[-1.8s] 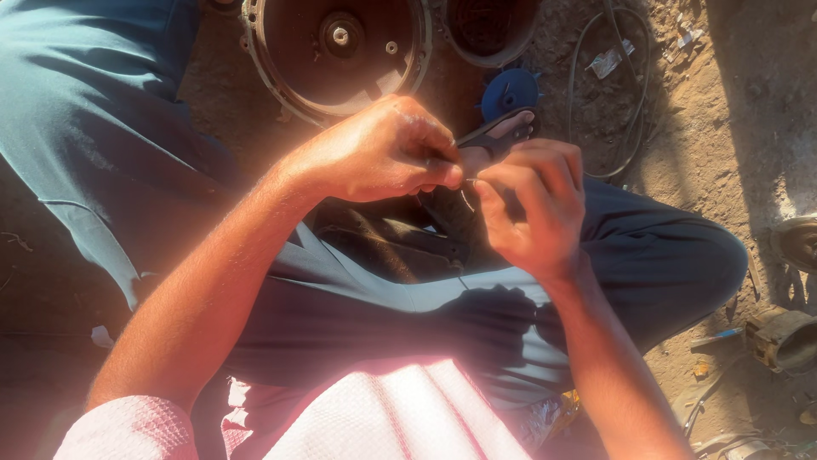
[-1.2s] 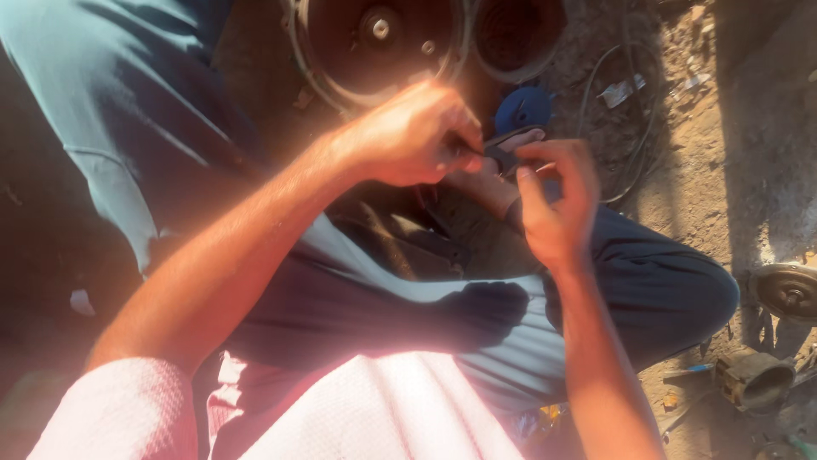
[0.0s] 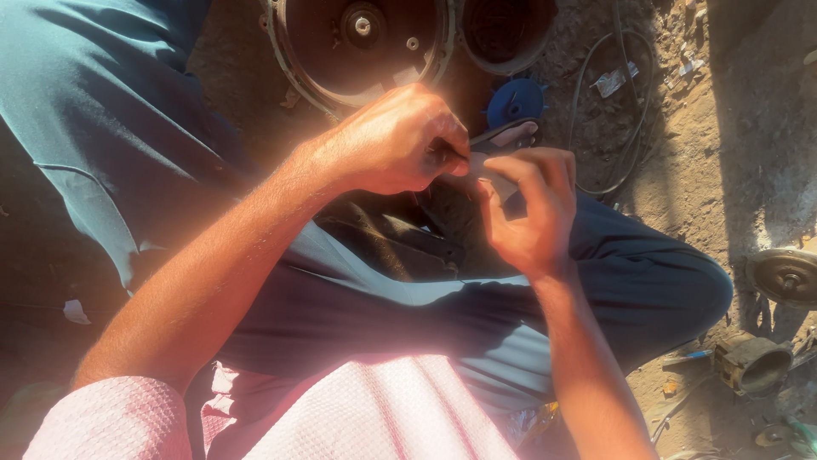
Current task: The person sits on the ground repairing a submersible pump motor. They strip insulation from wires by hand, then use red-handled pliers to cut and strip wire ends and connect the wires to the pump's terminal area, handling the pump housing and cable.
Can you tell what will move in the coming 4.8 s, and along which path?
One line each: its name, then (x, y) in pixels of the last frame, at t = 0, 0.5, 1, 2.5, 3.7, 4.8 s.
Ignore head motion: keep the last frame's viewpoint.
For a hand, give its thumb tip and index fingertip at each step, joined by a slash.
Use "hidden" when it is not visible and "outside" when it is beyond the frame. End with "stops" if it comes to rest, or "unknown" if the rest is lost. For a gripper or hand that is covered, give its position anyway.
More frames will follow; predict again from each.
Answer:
thin white insulated wire: (472, 166) (467, 172) (463, 155) (465, 151) (468, 156) (473, 152)
left hand: (453, 170)/(463, 162) (456, 170)/(466, 166) (445, 160)/(455, 153) (451, 153)/(456, 145) (456, 149)/(460, 150) (460, 159)/(465, 151)
right hand: (488, 183)/(494, 166) (500, 175)/(491, 188) (480, 181)/(487, 169) (481, 172)/(478, 175) (487, 165)/(484, 178) (496, 166)/(503, 182)

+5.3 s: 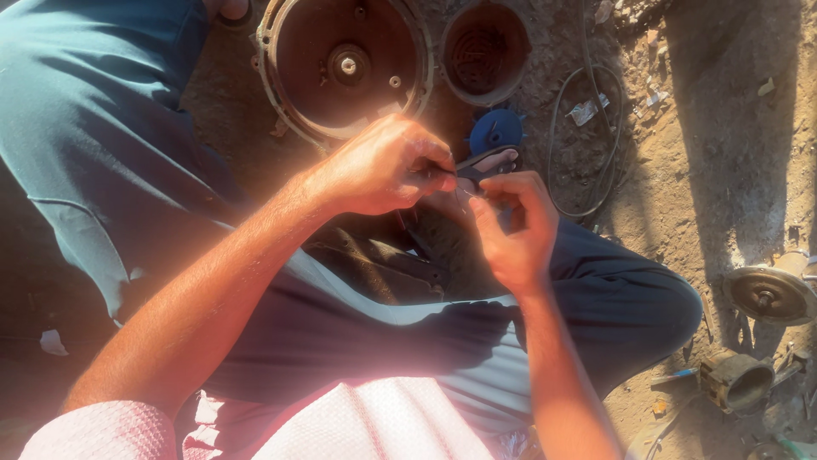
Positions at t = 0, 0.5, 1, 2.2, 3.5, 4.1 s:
thin white insulated wire: (462, 184) (459, 197) (471, 201) (477, 181) (351, 54) (438, 135)
left hand: (443, 187)/(441, 183) (450, 190)/(448, 180) (460, 191)/(457, 200) (461, 174)/(469, 173) (355, 8)/(366, 3) (448, 123)/(456, 111)
right hand: (475, 203)/(487, 188) (470, 203)/(478, 192) (483, 193)/(490, 192) (492, 179)/(489, 176) (334, 46)/(352, 21) (481, 134)/(484, 127)

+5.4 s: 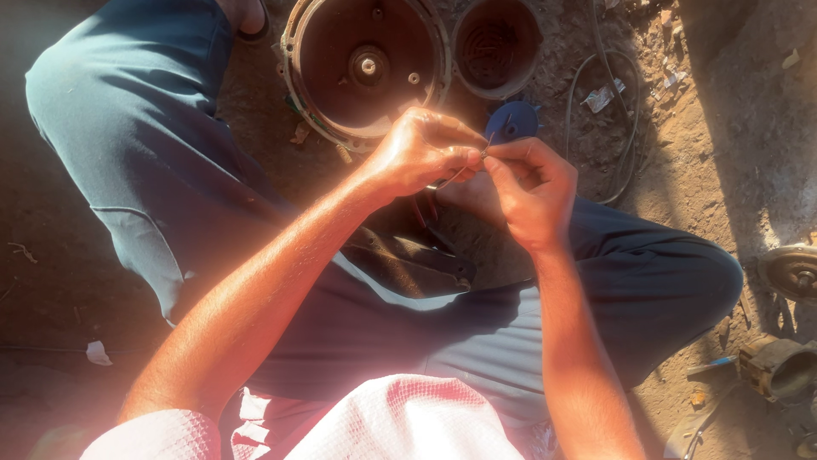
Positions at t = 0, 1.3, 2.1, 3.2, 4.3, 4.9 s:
left hand: (479, 155)/(482, 148) (470, 175)/(478, 169) (472, 173)/(473, 172) (461, 168)/(465, 164) stops
right hand: (489, 163)/(491, 156) (484, 176)/(490, 169) (489, 175)/(489, 175) (478, 176)/(482, 166) (481, 167)/(473, 168) (465, 175)/(470, 174)

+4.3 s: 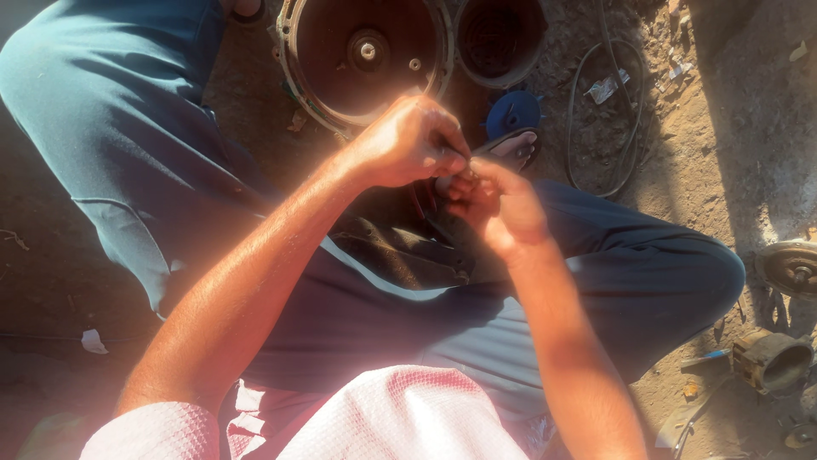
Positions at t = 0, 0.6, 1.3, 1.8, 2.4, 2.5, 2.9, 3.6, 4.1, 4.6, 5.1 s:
thin white insulated wire: (465, 164) (464, 158) (465, 159) (469, 162) (467, 160) (468, 159) (465, 155) (479, 154) (468, 140) (464, 148) (452, 154)
left hand: (453, 162)/(461, 152) (454, 160)/(462, 153) (453, 162)/(457, 158) (457, 158)/(458, 153) (455, 158)/(462, 152) (456, 159)/(460, 153) (453, 161)/(464, 151) (474, 160)/(472, 161) (468, 142)/(451, 135) (473, 127)/(469, 132) (458, 143)/(469, 132)
right hand: (481, 161)/(472, 162) (464, 169)/(470, 168) (471, 173)/(476, 165) (486, 166)/(495, 150) (493, 156)/(473, 163) (484, 162)/(475, 164) (475, 163)/(478, 163) (488, 156)/(492, 157) (481, 143)/(485, 142) (495, 134)/(497, 134) (475, 142)/(478, 137)

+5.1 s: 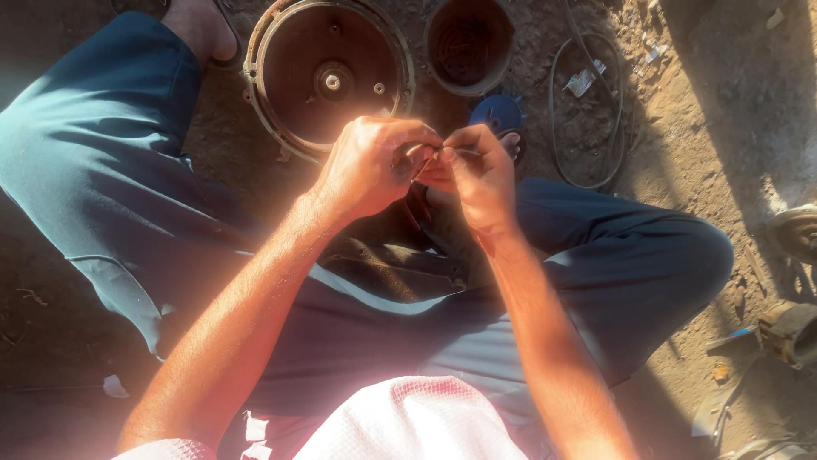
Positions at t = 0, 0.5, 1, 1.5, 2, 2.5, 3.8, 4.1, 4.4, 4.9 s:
thin white insulated wire: (424, 166) (419, 194) (420, 190) (421, 186) (457, 169) (477, 197) (569, 219) (494, 174) (478, 183) (508, 292)
reddish-brown terminal plate: hidden hidden hidden hidden hidden hidden (460, 189) (459, 192) (457, 206) (471, 144)
left hand: (426, 155)/(435, 143) (404, 172)/(418, 154) (403, 164)/(390, 162) (423, 139)/(419, 159) (331, 112)/(330, 113) (417, 131)/(401, 131) (458, 174)/(470, 166) (455, 173)/(478, 167) (459, 185)/(478, 168) (455, 172)/(467, 163)
right hand: (447, 151)/(449, 146) (434, 151)/(427, 152) (414, 156)/(413, 154) (437, 156)/(441, 148) (483, 135)/(484, 129) (570, 153)/(560, 141) (701, 130)/(710, 128) (506, 143)/(511, 138) (481, 156)/(484, 152) (475, 157)/(473, 155)

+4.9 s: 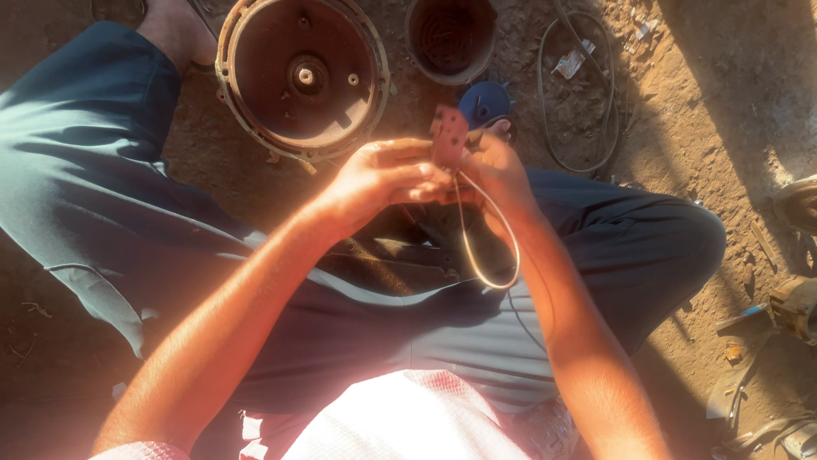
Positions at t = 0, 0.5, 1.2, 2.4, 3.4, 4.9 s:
thin white insulated wire: (495, 285) (465, 272) (449, 255) (452, 240) (446, 229) (434, 242)
reddish-brown terminal plate: (448, 137) (438, 131) (433, 135) (442, 123) (453, 131) (459, 150)
left hand: (432, 166)/(445, 157) (426, 142)/(427, 135) (421, 155)/(423, 145) (430, 139)/(430, 124) (425, 157)/(426, 135) (421, 184)/(437, 148)
right hand: (454, 149)/(453, 148) (481, 137)/(484, 122) (448, 156)/(450, 146) (461, 148)/(455, 131) (463, 142)/(462, 144) (456, 161)/(451, 158)

